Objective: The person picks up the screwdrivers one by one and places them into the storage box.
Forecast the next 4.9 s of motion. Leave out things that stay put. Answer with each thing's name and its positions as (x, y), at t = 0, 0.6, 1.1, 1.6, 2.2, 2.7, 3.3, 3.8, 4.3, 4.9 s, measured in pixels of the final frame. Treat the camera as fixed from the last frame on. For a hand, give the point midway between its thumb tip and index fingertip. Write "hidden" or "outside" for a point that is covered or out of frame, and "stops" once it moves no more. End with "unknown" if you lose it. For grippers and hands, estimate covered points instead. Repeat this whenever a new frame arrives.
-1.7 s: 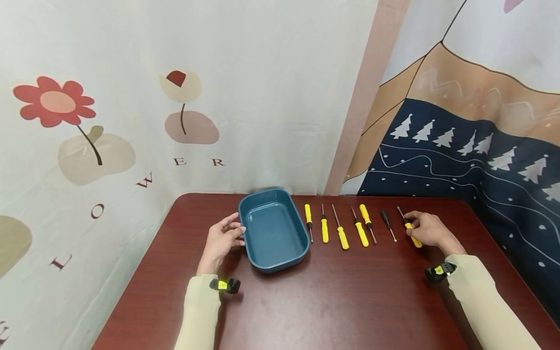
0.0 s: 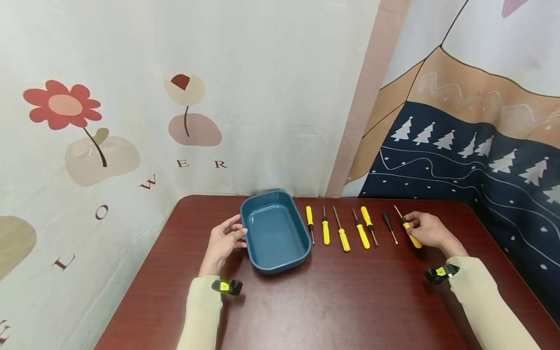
yellow-handled screwdriver: (408, 227) (404, 221) (399, 218) (394, 217) (385, 214) (379, 213) (373, 211) (366, 210) (359, 208) (351, 208)
right hand: (400, 226) (396, 219) (390, 216) (386, 215) (378, 212) (371, 210) (365, 208) (358, 207) (351, 207) (343, 206)

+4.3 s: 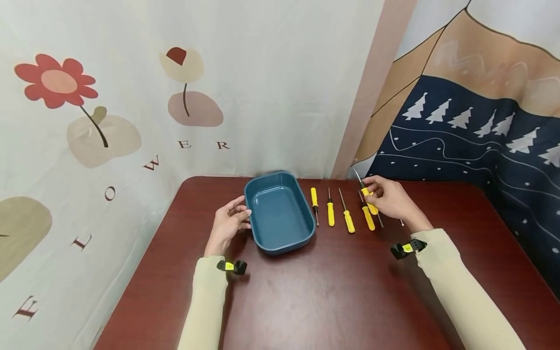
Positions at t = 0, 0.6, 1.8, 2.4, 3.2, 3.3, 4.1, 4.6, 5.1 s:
yellow-handled screwdriver: (366, 193) (357, 192) (331, 193) (317, 195) (303, 194) (300, 194) (285, 197) (276, 201) (269, 205)
right hand: (358, 191) (349, 190) (322, 194) (309, 194) (293, 194) (291, 193) (275, 195) (266, 201) (259, 204)

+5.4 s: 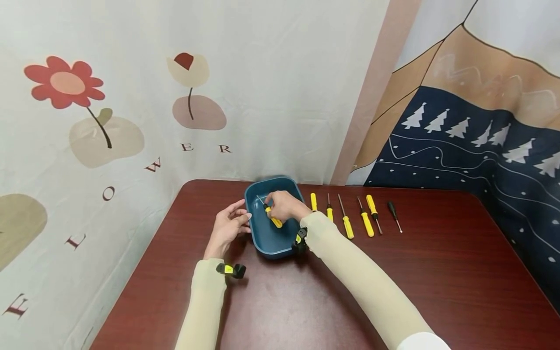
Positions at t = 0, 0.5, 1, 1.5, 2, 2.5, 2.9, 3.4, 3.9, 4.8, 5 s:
yellow-handled screwdriver: (269, 211) (266, 215) (263, 218) (260, 220) stops
right hand: (258, 209) (254, 211) (254, 217) (250, 221) (249, 222) (249, 221) (249, 221) (248, 213) (251, 212) (258, 208) unknown

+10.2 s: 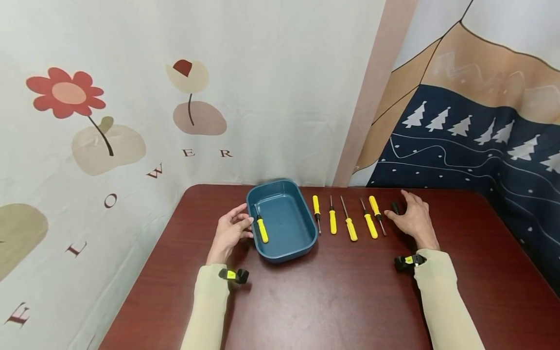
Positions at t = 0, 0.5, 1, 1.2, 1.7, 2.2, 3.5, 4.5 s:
black-handled screwdriver: (397, 213) (397, 213) (397, 213) (397, 212) (397, 211) (394, 213) (376, 208) (357, 207)
right hand: (389, 202) (388, 206) (389, 207) (389, 207) (389, 206) (385, 202) (370, 196) (349, 196)

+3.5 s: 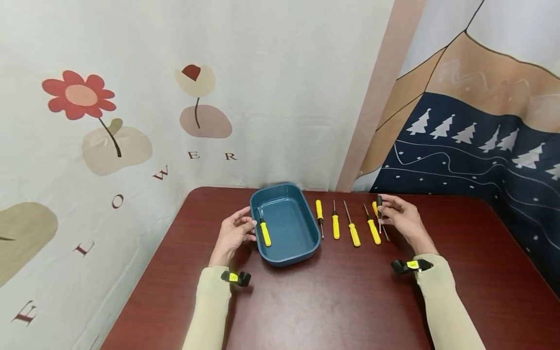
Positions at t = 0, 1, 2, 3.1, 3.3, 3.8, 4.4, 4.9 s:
black-handled screwdriver: (380, 213) (360, 211) (342, 208) (322, 208) (319, 207) (312, 207) (302, 208) (293, 212)
right hand: (373, 201) (353, 200) (331, 197) (310, 198) (306, 198) (299, 198) (287, 199) (278, 202)

